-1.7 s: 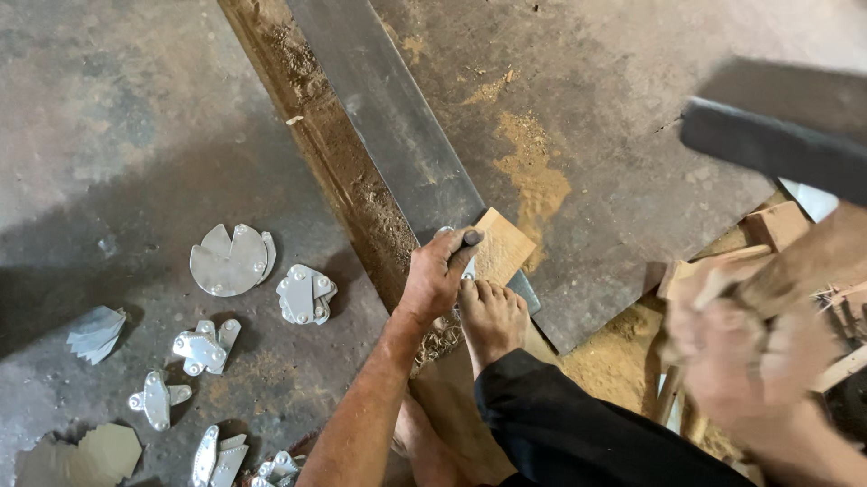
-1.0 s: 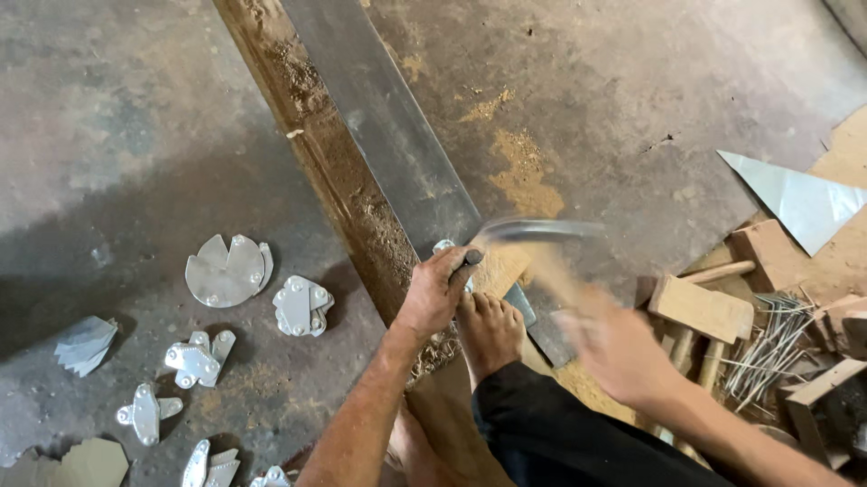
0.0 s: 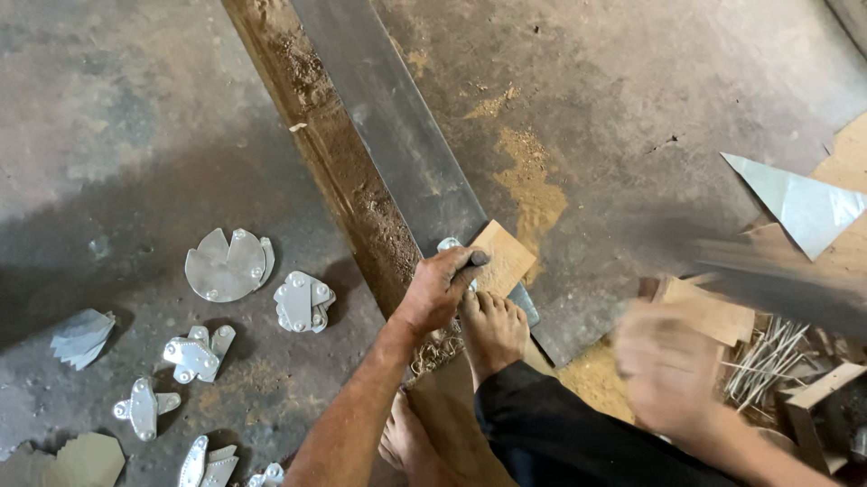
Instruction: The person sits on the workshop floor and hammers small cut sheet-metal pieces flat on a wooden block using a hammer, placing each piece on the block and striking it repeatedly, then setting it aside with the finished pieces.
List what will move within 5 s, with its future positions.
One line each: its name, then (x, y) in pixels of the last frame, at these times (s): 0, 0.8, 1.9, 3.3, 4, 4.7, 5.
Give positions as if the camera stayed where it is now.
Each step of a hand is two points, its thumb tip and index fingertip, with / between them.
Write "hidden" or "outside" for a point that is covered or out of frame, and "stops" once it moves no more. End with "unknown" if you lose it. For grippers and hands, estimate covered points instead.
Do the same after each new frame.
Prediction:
wooden-handled metal hammer: (738, 304) (629, 249) (637, 253) (597, 279) (562, 329) stops
dark steel punch: (475, 260) (476, 264) (476, 272) (426, 241) (263, 308) hidden hidden
small cut sheet-metal piece: (461, 264) (461, 264) (461, 264) (461, 266) (271, 315) (193, 339) (193, 351)
left hand: (479, 268)/(482, 255) (481, 272)/(485, 260) (484, 277)/(486, 266) (456, 236)/(451, 237) (280, 306)/(273, 292) (234, 326)/(212, 324) (312, 313)/(278, 291)
right hand: (503, 301)/(510, 288) (604, 339)/(601, 325) (608, 339)/(609, 333) (590, 323)/(591, 345) (472, 365)/(472, 359) (480, 359)/(477, 357) (473, 360)/(476, 365)

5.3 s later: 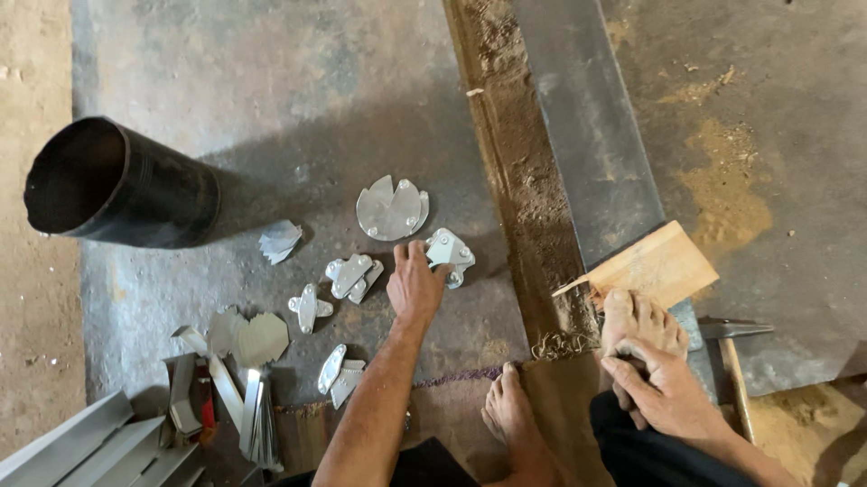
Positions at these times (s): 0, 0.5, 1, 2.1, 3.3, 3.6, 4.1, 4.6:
wooden-handled metal hammer: (732, 368) (732, 368) (732, 368) (732, 368) (801, 333) (848, 268) outside outside
dark steel punch: hidden (556, 305) (572, 253) (604, 203) (631, 226) (637, 228) (641, 230) (641, 234)
small cut sheet-metal piece: (440, 250) (593, 309) (636, 253) (640, 265) (648, 270) stops
left hand: (450, 268)/(425, 249) (570, 312)/(566, 306) (598, 260)/(604, 247) (620, 212)/(624, 196) (639, 239)/(645, 227) (644, 239)/(651, 228) stops
right hand: (610, 364)/(605, 359) (622, 304)/(605, 319) (652, 247)/(642, 242) (626, 226)/(630, 224) (800, 376)/(822, 383) (845, 325)/outside outside/(866, 328) outside

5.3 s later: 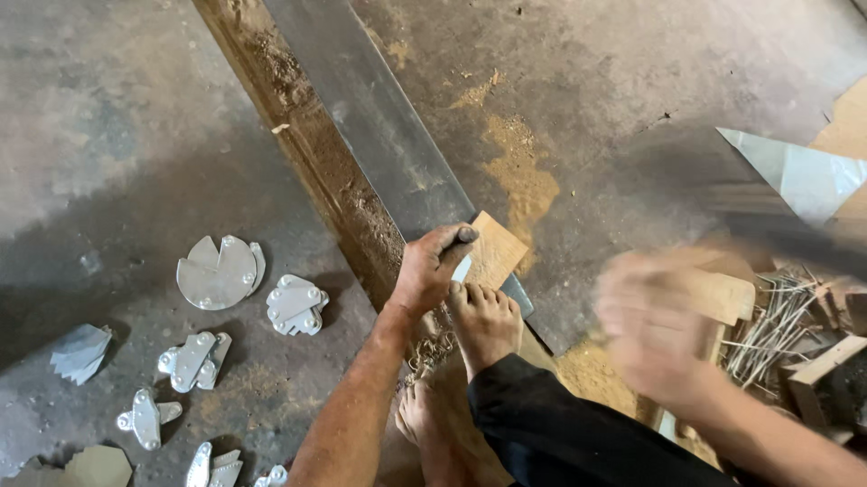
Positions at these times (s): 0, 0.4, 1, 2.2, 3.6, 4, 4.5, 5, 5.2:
wooden-handled metal hammer: (725, 250) (820, 225) (772, 299) (636, 225) (500, 286) (510, 287) (560, 259) (521, 272) (649, 243)
dark steel punch: (463, 235) (465, 239) (468, 245) (451, 237) (372, 214) (443, 238) (456, 244) (452, 254) (454, 246)
left hand: (468, 245)/(469, 230) (470, 246)/(470, 233) (477, 255)/(476, 240) (460, 244)/(458, 230) (392, 205)/(397, 207) (454, 247)/(460, 229) (461, 252)/(464, 237) stops
right hand: (611, 301)/(607, 303) (687, 302)/(660, 317) (664, 310)/(656, 323) (640, 295)/(635, 317) (528, 319)/(554, 315) (537, 321)/(554, 321) (586, 311)/(596, 319) (560, 314)/(576, 312) (632, 300)/(629, 299)

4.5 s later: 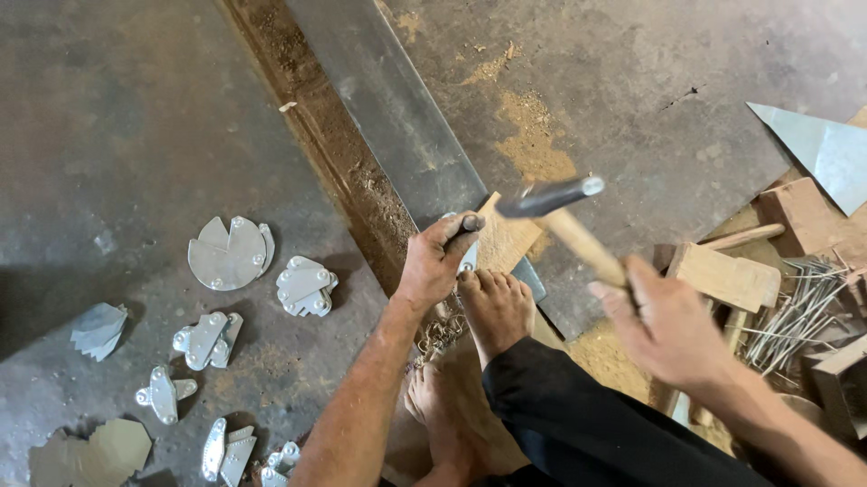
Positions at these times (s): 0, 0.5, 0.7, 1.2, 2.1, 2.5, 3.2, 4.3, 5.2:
wooden-handled metal hammer: (578, 239) (536, 253) (681, 217) (684, 205) (553, 245) (542, 259) (607, 237) (599, 250) (615, 241)
dark steel punch: (469, 225) (464, 235) (466, 226) (471, 228) (466, 242) (465, 249) (480, 239) (462, 225) (419, 220)
small cut sheet-metal piece: (466, 254) (466, 254) (466, 254) (466, 254) (466, 254) (466, 254) (466, 254) (466, 254) (461, 237)
left hand: (474, 233)/(476, 217) (476, 233)/(471, 227) (476, 238)/(476, 222) (478, 235)/(480, 221) (482, 241)/(482, 228) (485, 245)/(488, 227) (488, 254)/(491, 240) (474, 241)/(480, 233) (452, 215)/(445, 215)
right hand: (604, 294)/(614, 303) (576, 298)/(592, 296) (657, 283)/(652, 282) (644, 297)/(628, 293) (599, 308)/(605, 316) (582, 311)/(586, 290) (602, 307)/(600, 282) (614, 318)/(617, 305) (601, 285)/(605, 311)

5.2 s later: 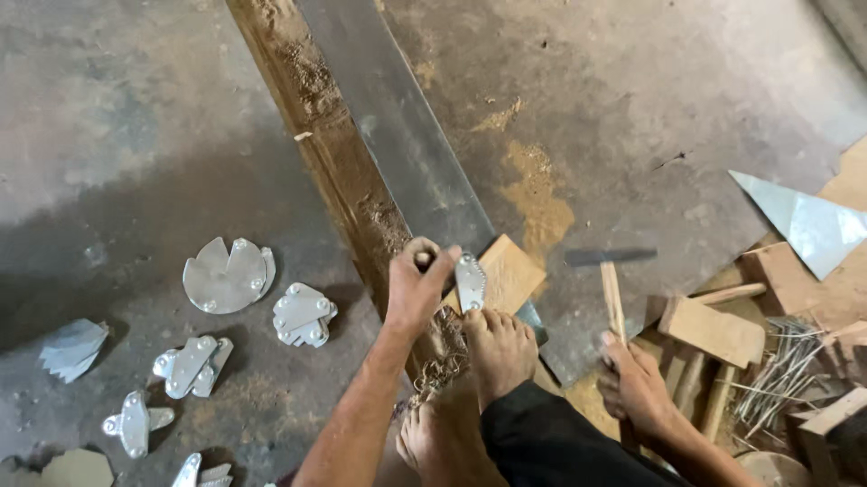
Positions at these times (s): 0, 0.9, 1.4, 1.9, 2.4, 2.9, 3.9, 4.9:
wooden-handled metal hammer: (612, 295) (589, 326) (576, 343) stops
dark steel punch: (424, 260) (86, 391) (173, 361) (250, 334) (264, 321) (383, 355) (440, 304) (452, 242)
small cut sheet-metal piece: (470, 281) (107, 408) (168, 369) (185, 372) stops
small cut sheet-metal piece: (302, 310) (302, 310) (302, 310) (302, 310) (300, 308) (419, 329) (473, 282) (480, 288)
left hand: (458, 257)/(450, 257) (103, 386)/(85, 386) (170, 393)/(181, 377) (267, 323)/(249, 307) (291, 320)/(262, 310) (393, 347)/(388, 339) (461, 301)/(451, 283) (470, 245)/(474, 231)
right hand: (598, 337)/(601, 364) (485, 375)/(482, 374) (484, 375)/(485, 375) (478, 379)/(477, 381) (473, 384)/(471, 391) (477, 312)/(462, 340) (465, 263)/(461, 254) (485, 245)/(482, 232)

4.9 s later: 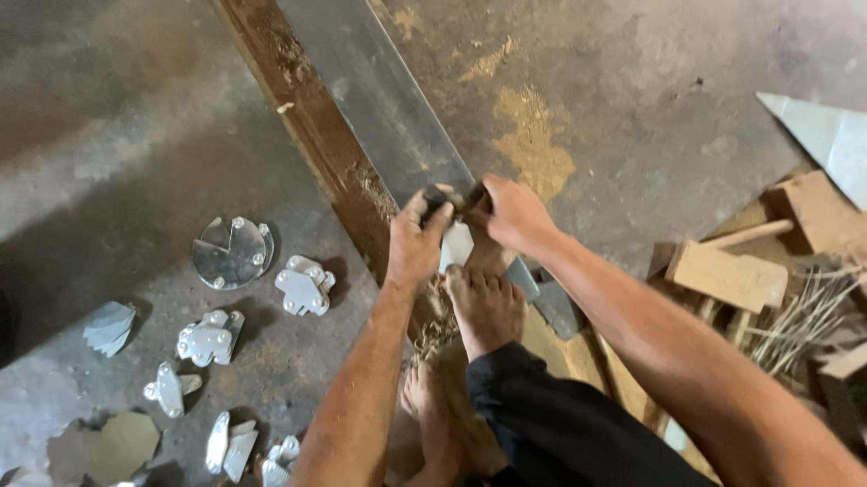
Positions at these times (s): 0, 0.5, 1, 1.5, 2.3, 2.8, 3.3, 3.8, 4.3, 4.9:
wooden-handled metal hammer: (603, 352) (588, 297) (620, 202) (633, 182) (532, 240) (591, 250) (713, 250) (787, 300) (779, 305) (700, 265)
dark steel punch: (433, 200) (455, 207) (464, 210) (464, 208) (465, 229) (475, 222) (475, 223) (476, 227) (477, 231) (480, 237)
left hand: (452, 202)/(456, 187) (463, 216)/(466, 200) (469, 218)/(472, 202) (470, 217)/(473, 202) (475, 231)/(474, 213) (477, 231)/(477, 217) (477, 232)/(479, 213) (481, 236)/(481, 221) (482, 241)/(483, 226) (483, 246)/(485, 229)
right hand: (464, 201)/(461, 188) (592, 331)/(597, 325) (645, 263)/(660, 275) (630, 265)/(629, 259) (578, 298)/(594, 307) (566, 306)/(575, 293) (580, 297)/(584, 283) (499, 287)/(500, 273) (489, 277)/(494, 269) (499, 283)/(506, 273)

